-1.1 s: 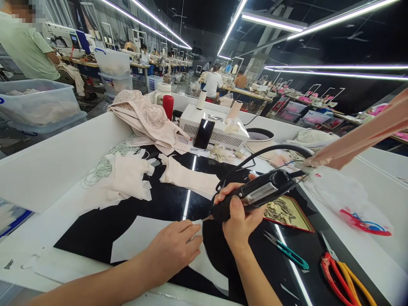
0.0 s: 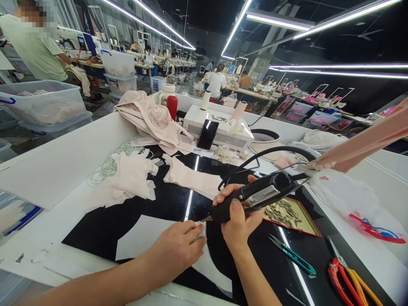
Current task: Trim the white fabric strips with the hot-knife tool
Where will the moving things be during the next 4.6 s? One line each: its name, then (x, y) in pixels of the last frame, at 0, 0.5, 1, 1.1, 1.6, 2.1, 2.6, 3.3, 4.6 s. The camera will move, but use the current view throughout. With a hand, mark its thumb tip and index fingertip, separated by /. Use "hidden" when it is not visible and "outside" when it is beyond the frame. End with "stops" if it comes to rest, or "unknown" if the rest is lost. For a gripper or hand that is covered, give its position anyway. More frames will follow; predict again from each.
black hot-knife tool: (254, 196) (266, 194) (332, 261) (338, 268) (338, 270) (339, 268) (337, 268) (347, 271) (349, 285)
white fabric strip: (159, 232) (159, 231) (162, 239) (163, 238) (167, 236) stops
left hand: (202, 245)/(203, 239) (202, 248)/(204, 239) (196, 241)/(203, 224) (198, 242)/(205, 226) (222, 278)/(224, 284) (221, 270)/(214, 284) (224, 270)/(220, 277) (221, 268)/(216, 280) (226, 276)/(221, 277)
right hand: (231, 195)/(250, 179) (239, 197)/(258, 179) (294, 259)/(309, 229) (298, 267)/(314, 236) (294, 270)/(310, 242) (298, 271)/(312, 250) (286, 264)/(314, 256) (303, 270)/(319, 249) (299, 283)/(322, 248)

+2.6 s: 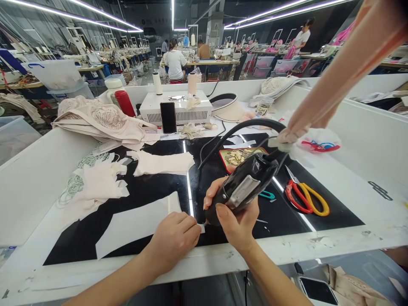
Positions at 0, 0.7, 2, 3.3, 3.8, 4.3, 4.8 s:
black hot-knife tool: (242, 186) (245, 185) (247, 194) (244, 196) (239, 196) (230, 191) (219, 189)
left hand: (198, 227)/(197, 234) (197, 227)/(196, 237) (200, 230)/(199, 234) (185, 232)/(187, 236) (185, 233)/(186, 237) (181, 232)/(187, 237) (182, 232)/(186, 237)
right hand: (211, 200)/(230, 185) (217, 198)/(233, 178) (218, 209)/(235, 177) (214, 210)/(232, 177) (211, 209)/(227, 178) (204, 202)/(220, 175) (195, 200)/(206, 180)

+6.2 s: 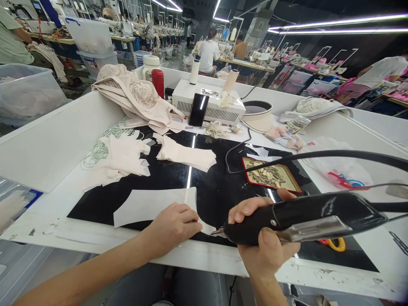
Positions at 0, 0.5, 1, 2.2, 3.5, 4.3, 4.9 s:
black hot-knife tool: (300, 219) (296, 218) (293, 189) (260, 179) (251, 183) (262, 194) (265, 191)
white fabric strip: (158, 204) (158, 203) (174, 212) (174, 223) (172, 225) (171, 229) (160, 234)
left hand: (196, 225)/(200, 229) (199, 225)/(202, 226) (179, 216)/(185, 222) (192, 220)/(196, 209) (192, 220)/(199, 210) (189, 217)/(196, 204) (173, 209)/(184, 211)
right hand: (262, 223)/(283, 192) (258, 219)/(280, 193) (259, 189)/(277, 181) (230, 183)/(250, 167) (224, 190)/(233, 181) (229, 199)/(249, 174) (231, 197)/(247, 173)

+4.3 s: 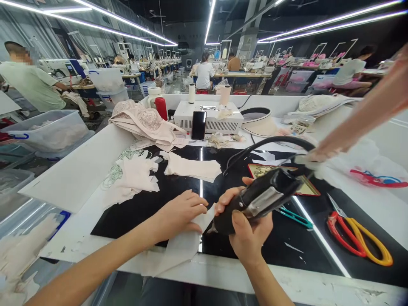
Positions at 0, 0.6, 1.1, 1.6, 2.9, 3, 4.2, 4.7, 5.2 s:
black hot-knife tool: (258, 199) (274, 195) (288, 208) (296, 220) (246, 183) (246, 184) (251, 189) (268, 198) (288, 208)
white fabric strip: (184, 243) (173, 248) (175, 247) (175, 248) (176, 245) (176, 245) (179, 249) (182, 248) (182, 240)
left hand: (200, 230)/(205, 216) (183, 222)/(194, 224) (188, 214)/(196, 216) (184, 220)/(193, 221) (185, 222)/(191, 221) (185, 221)/(191, 221) (191, 233)/(196, 233) (189, 234)/(196, 234) (197, 236)/(204, 235)
right hand: (229, 206)/(245, 181) (229, 204)/(242, 180) (240, 212)/(255, 187) (244, 221)/(259, 192) (207, 186)/(220, 169) (209, 188)/(221, 171) (216, 198)/(230, 180) (227, 203)/(242, 183) (245, 214)/(261, 192)

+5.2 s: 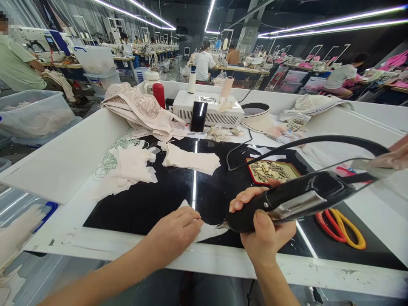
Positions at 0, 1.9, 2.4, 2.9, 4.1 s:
black hot-knife tool: (288, 201) (254, 192) (285, 183) (361, 160) (361, 160)
white fabric strip: (182, 231) (168, 232) (180, 205) (191, 182) (189, 161)
left hand: (197, 227)/(203, 226) (197, 235)/(204, 236) (196, 213)/(192, 220) (184, 155)/(188, 154) (134, 159)/(129, 162)
right hand: (254, 206)/(269, 184) (227, 196)/(241, 178) unknown

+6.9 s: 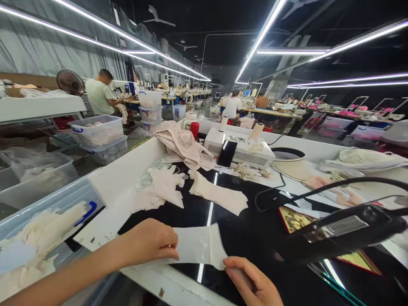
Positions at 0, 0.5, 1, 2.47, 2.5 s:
black hot-knife tool: (338, 233) (338, 233) hidden (275, 199) (276, 199)
white fabric strip: (191, 245) (186, 250) (196, 258) (193, 256) (193, 256)
left hand: (176, 256)/(169, 253) (219, 260)/(222, 261) (232, 275)/(243, 286) (241, 271)/(243, 272) (241, 271)/(243, 272)

